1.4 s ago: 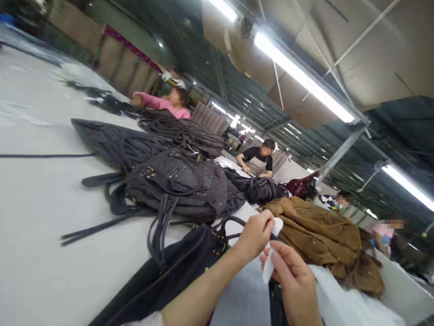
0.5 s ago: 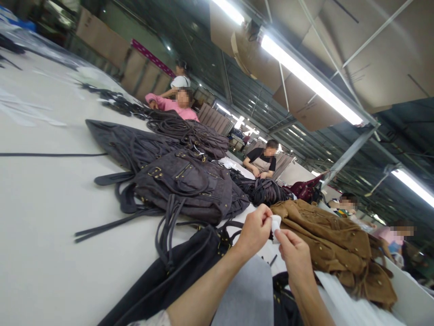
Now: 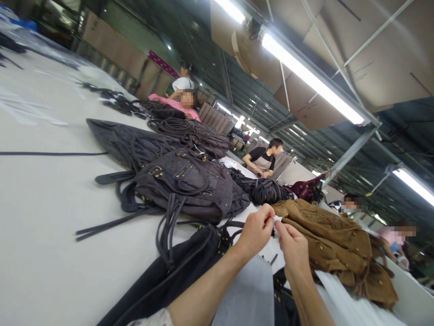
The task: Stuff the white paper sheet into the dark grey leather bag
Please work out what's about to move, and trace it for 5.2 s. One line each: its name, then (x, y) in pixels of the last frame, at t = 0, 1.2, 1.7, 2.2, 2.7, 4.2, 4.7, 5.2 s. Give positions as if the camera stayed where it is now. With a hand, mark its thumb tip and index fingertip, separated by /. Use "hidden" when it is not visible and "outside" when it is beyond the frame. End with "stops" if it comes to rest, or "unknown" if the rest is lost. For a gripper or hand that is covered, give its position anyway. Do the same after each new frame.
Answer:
dark grey leather bag: (209, 288) (209, 288) (209, 288) (214, 297) outside outside outside outside
white paper sheet: (250, 294) (250, 294) (250, 294) (250, 294) (250, 294) (250, 294) (250, 294) (246, 322)
small white paper strip: (277, 222) (279, 222) (285, 213) (259, 229) stops
left hand: (270, 220)/(273, 221) (267, 226)/(274, 227) (261, 229)/(279, 215) (251, 221)/(256, 220) (264, 283)/(263, 268) unknown
right hand: (277, 222)/(274, 229) (280, 201)/(282, 208) (297, 190)/(297, 194) (277, 254)/(274, 239) outside unknown

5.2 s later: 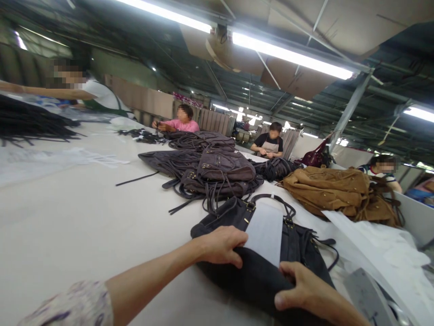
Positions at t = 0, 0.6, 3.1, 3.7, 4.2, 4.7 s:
white paper sheet: (265, 233) (272, 228) (275, 220) (277, 227) stops
left hand: (240, 271)/(238, 254) (274, 286)/(265, 263) outside/(271, 300) (192, 249)/(198, 234) (205, 281)/(206, 248) (194, 266)/(203, 251)

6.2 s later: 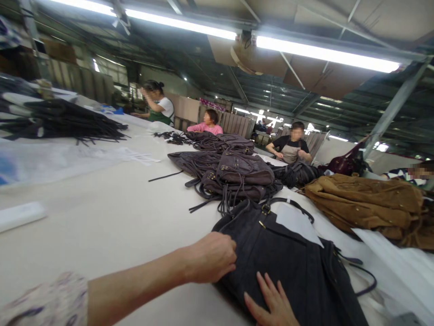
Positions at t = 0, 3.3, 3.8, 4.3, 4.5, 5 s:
dark grey leather bag: (285, 267) (272, 263) (273, 265) (274, 265) (273, 265) (277, 270)
white paper sheet: (297, 223) (278, 258) (279, 259) (280, 257) (279, 256) (282, 259)
left hand: (236, 270)/(229, 274) (279, 315)/(273, 313) (281, 318)/(279, 314) (283, 321)/(279, 317) (277, 311)/(281, 311) (259, 300)/(263, 303)

